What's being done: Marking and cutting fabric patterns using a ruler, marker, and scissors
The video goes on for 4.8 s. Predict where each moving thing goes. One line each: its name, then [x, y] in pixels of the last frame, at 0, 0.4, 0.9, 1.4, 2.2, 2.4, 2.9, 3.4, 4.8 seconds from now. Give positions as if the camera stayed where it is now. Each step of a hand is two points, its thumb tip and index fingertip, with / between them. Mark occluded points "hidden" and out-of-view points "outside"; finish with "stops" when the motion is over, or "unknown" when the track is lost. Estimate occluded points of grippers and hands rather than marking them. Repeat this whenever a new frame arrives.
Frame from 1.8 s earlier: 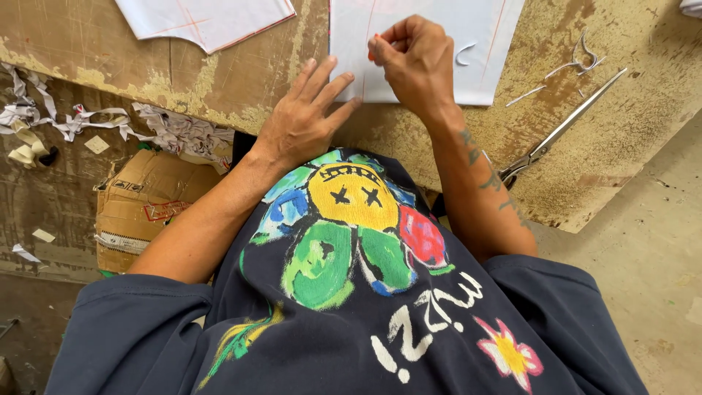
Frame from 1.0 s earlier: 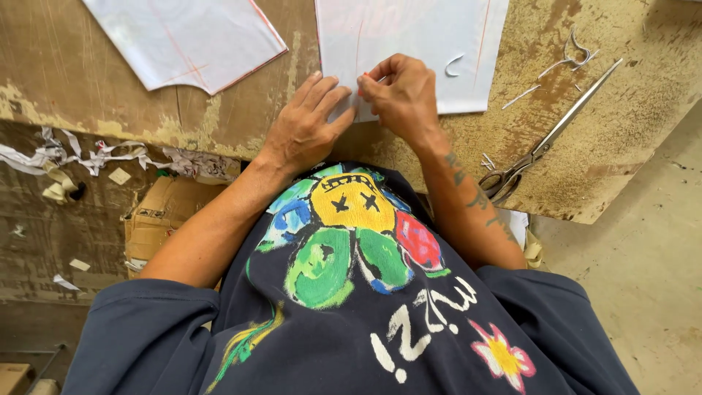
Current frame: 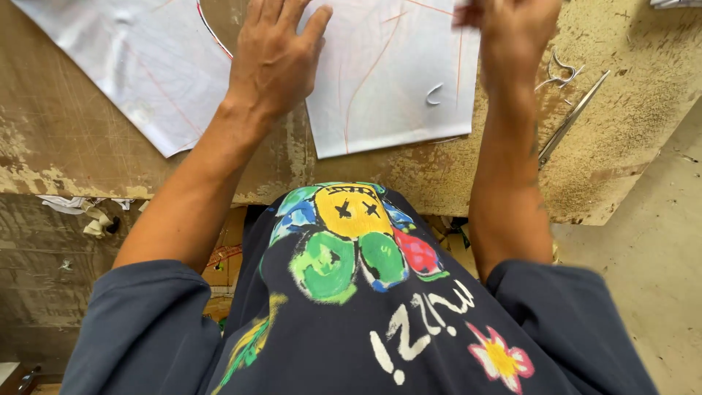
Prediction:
orange tailor's chalk: [373, 94] [359, 132] hidden hidden [357, 77] [352, 100] [386, 33] hidden hidden
large metal scissors: [557, 137] [557, 137] [557, 137] [557, 137] [557, 137] [557, 137] [557, 137] [557, 137] [347, 224]
left hand: [302, 37]/[325, 11] [327, 155]/[339, 144] [321, 163]/[339, 150] [324, 158]/[342, 145] [327, 146]/[339, 140] [335, 134]/[340, 126] [341, 131]/[339, 125] [341, 146]/[368, 100] [325, 139]/[312, 75]

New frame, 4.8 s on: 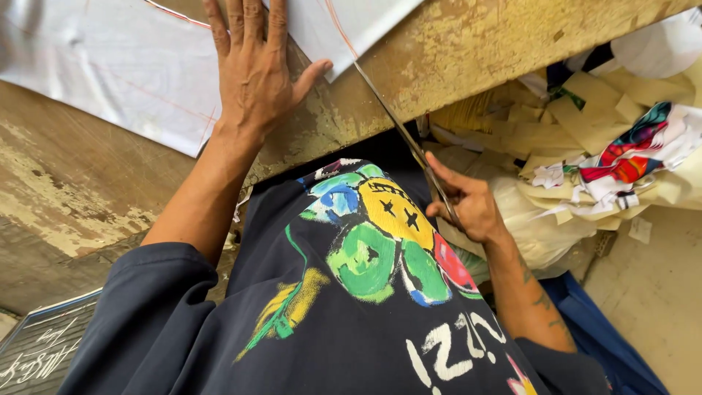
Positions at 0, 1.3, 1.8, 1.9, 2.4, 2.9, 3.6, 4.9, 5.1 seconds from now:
large metal scissors: [411, 145] [394, 134] [374, 132] [370, 134] [340, 131] [325, 99] [346, 74] [519, 94] [548, 57]
small sleeve fabric piece, white back with multicolour leaf print: [351, 20] [351, 20] [351, 20] [351, 20] [351, 20] [351, 20] [351, 20] outside outside
left hand: [333, 55]/outside [331, 58]/outside [331, 50]/outside [323, 37]/outside [313, 28]/outside [313, 23]/outside [319, 20]/outside outside outside
right hand: [424, 212]/[433, 158] [390, 188]/[403, 135] [364, 183]/[383, 134] [359, 185]/[378, 136] [318, 175]/[349, 129] [302, 142]/[330, 105] [346, 103]/[349, 72] [534, 153]/[531, 91] [560, 120]/[564, 61]

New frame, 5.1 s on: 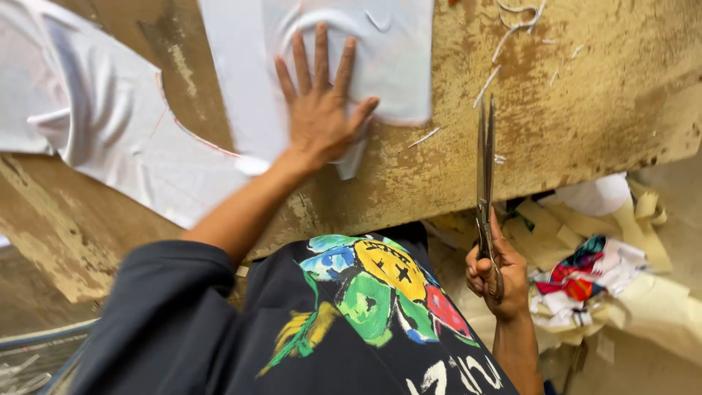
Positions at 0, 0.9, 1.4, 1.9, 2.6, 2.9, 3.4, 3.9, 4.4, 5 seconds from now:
large metal scissors: [484, 203] [410, 172] [346, 165] [341, 157] [322, 145] [324, 142] [331, 86] [320, 33] [297, 98] [572, 95]
small sleeve fabric piece, white back with multicolour leaf print: [351, 55] [363, 31] [363, 31] [363, 31] [363, 31] [363, 31] [363, 31] [363, 31] [363, 31] [332, 21]
white fabric offcut: hidden [345, 149] [355, 151] [355, 151] [355, 151] [355, 151] [355, 151] [355, 151] [353, 160] [378, 185]
left hand: [381, 107]/[353, 47] [323, 147]/[304, 127] [313, 145]/[286, 126] [311, 146]/[283, 127] [308, 147]/[279, 125] [305, 146]/[277, 122] [303, 143]/[282, 115] [300, 139]/[284, 115] [313, 149]/[299, 126] [307, 93]/[303, 64]
right hand: [478, 262]/[489, 213] [447, 204]/[441, 169] [383, 215]/[387, 166] [382, 209]/[384, 161] [370, 188]/[367, 148] [373, 188]/[367, 153] [408, 117]/[380, 84] [403, 36]/[363, 21] [387, 122]/[341, 89] [538, 139]/[578, 102]

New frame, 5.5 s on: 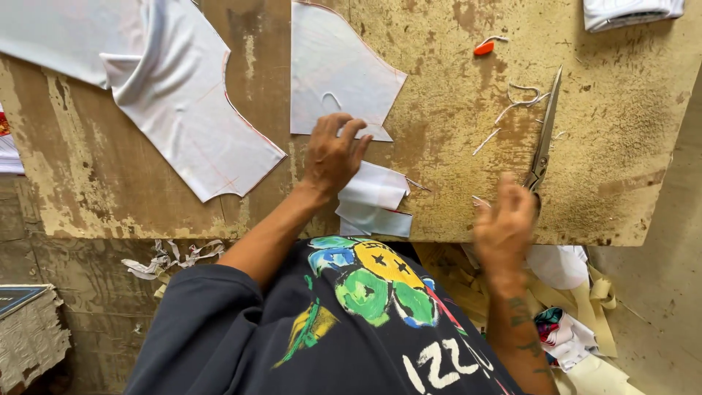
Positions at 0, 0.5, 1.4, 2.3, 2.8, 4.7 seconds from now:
small sleeve fabric piece, white back with multicolour leaf print: [338, 75] [342, 77] [408, 91] outside stops
long shirt panel, white with red leaves and yellow lettering: [148, 82] [148, 82] [148, 82] [111, 91] [121, 69] [9, 81]
white fabric offcut: [373, 201] [469, 238] hidden hidden hidden hidden
left hand: [371, 134]/[364, 126] [361, 118]/[359, 122] [342, 136]/[340, 114] [352, 156]/[330, 118] [126, 47]/[85, 23] outside
right hand: [473, 205]/[497, 175] [470, 256]/[474, 243] [466, 145]/[506, 119] [431, 37]/[449, 25] [346, 106]/[389, 62] outside

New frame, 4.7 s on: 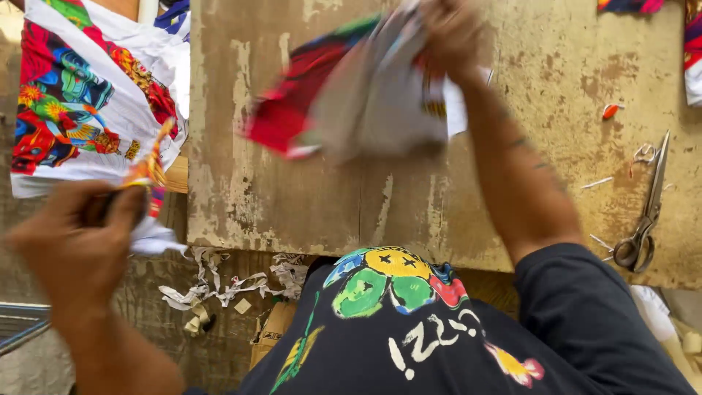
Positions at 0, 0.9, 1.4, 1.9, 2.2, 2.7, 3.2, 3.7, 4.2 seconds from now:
long shirt panel, white with red leaves and yellow lettering: [351, 93] [397, 60] [367, 85] [335, 149] [348, 148] [351, 151] [361, 138] [505, 163] [505, 163]
left hand: [132, 186]/[112, 186] [228, 56]/[229, 45] [300, 137]/[275, 106] [282, 170]/[269, 158] [360, 106]/[357, 96] [371, 103]/[377, 87] [365, 98]/[383, 84] outside [433, 58]/[435, 61]
right hand: [418, 29]/[408, 38] [611, 93]/[599, 89] [451, 145]/[480, 117] [463, 212]/[487, 197] [478, 193]/[487, 203] [478, 193]/[489, 197] [481, 190]/[502, 183] [596, 127]/[610, 117] [632, 168]/[652, 167]

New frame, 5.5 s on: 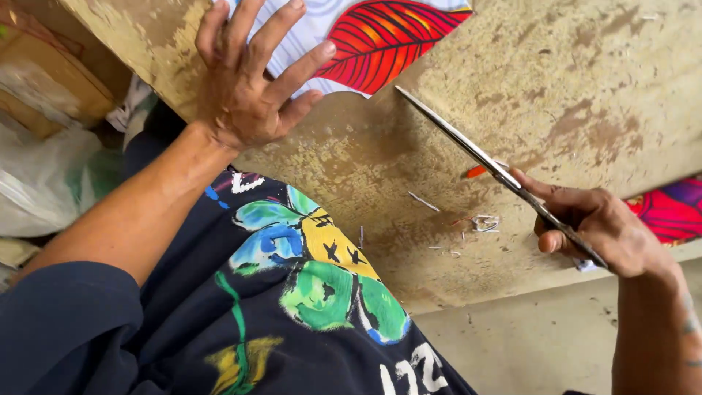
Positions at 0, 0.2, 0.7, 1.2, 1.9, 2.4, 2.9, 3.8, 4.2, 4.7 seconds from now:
orange tailor's chalk: [475, 171] [475, 171] [475, 171] [475, 171] [475, 171] [487, 162] [499, 153] [302, 160] [277, 138] [222, 32]
large metal scissors: [510, 181] [514, 171] [512, 170] [505, 168] [468, 211] [458, 207] stops
left hand: [320, 93]/[330, 43] [325, 90]/[336, 41] [326, 86]/[337, 40] [331, 84]/[341, 35] [324, 150]/[350, 113] outside outside outside outside outside
right hand: [557, 229]/[517, 176] [543, 220]/[512, 167] [547, 209]/[508, 155] [549, 229]/[517, 153] [415, 238]/[462, 240] [457, 153]/[497, 146] [500, 151]/[505, 153] [311, 157]/[321, 154] [278, 128]/[283, 138] [238, 38]/[241, 48]

